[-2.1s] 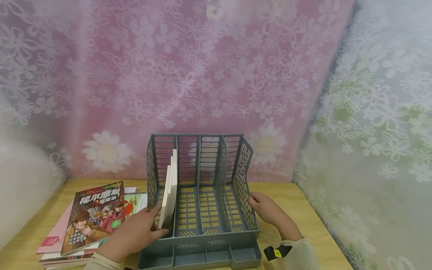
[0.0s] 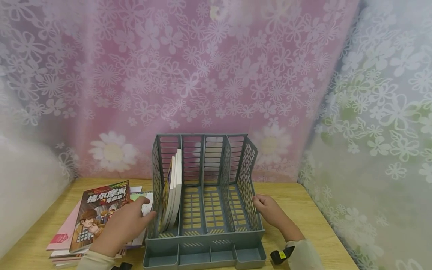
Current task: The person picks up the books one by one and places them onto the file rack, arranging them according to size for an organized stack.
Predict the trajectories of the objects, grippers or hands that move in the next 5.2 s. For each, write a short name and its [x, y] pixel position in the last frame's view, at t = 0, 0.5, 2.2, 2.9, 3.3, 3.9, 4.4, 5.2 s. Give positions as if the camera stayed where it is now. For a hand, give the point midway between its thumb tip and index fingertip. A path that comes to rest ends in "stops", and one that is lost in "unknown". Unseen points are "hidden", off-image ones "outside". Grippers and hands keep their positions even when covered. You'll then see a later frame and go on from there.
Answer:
dark red cartoon detective book: [102, 214] [102, 214] [102, 214] [112, 212] [112, 212] [113, 211] [110, 204] [122, 186]
left hand: [160, 209] [161, 212] [133, 210] [136, 219] [137, 216] [134, 214] [132, 202] [128, 187]

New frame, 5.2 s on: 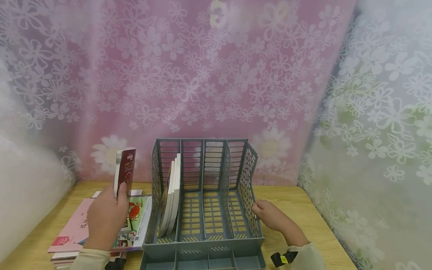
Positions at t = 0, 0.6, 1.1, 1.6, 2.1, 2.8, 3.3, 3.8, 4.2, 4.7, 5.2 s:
dark red cartoon detective book: [123, 187] [127, 191] [125, 188] [132, 188] [137, 188] [139, 189] [141, 189] [142, 190] [127, 184] [112, 170] [150, 179]
left hand: [129, 190] [133, 189] [131, 186] [137, 190] [142, 191] [143, 192] [145, 191] [145, 192] [130, 185] [124, 176] [155, 197]

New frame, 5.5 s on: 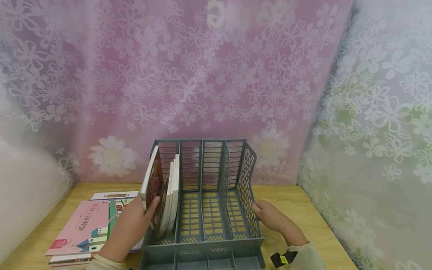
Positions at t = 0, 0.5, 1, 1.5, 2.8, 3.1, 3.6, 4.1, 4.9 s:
dark red cartoon detective book: [154, 187] [162, 195] [166, 201] stops
left hand: [161, 194] [169, 205] [172, 219] [167, 251] [173, 229] [167, 224] [158, 219] [159, 221] [150, 215]

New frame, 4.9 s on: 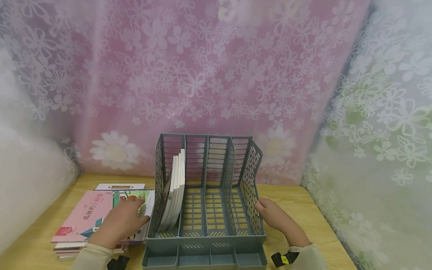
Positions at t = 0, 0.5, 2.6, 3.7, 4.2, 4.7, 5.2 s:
pink book with crab and houses on the cover: [104, 214] [104, 216] hidden hidden [91, 219] [103, 225] [102, 229]

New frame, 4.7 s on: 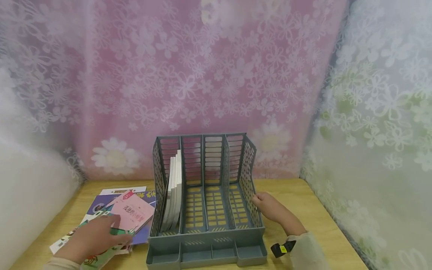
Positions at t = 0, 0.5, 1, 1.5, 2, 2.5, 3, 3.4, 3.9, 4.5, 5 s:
pink book with crab and houses on the cover: [107, 228] [106, 231] [107, 227] [113, 205] [127, 195] [126, 195] [129, 195] [130, 195] [131, 195] [131, 195] [126, 184]
left hand: [131, 228] [129, 245] [127, 230] [123, 196] [128, 183] [133, 189] [137, 188] [139, 187] [141, 187] [140, 187] [127, 181]

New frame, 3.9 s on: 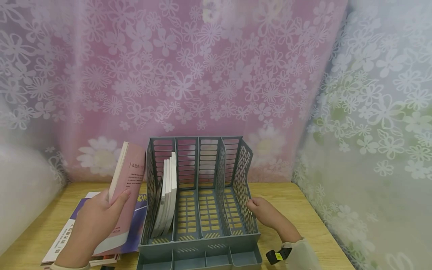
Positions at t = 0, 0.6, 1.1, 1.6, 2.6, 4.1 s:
pink book with crab and houses on the cover: [121, 200] [122, 200] [117, 188] [109, 171] [173, 165] [199, 184]
left hand: [132, 191] [132, 192] [117, 185] [114, 186] [177, 173] [208, 190]

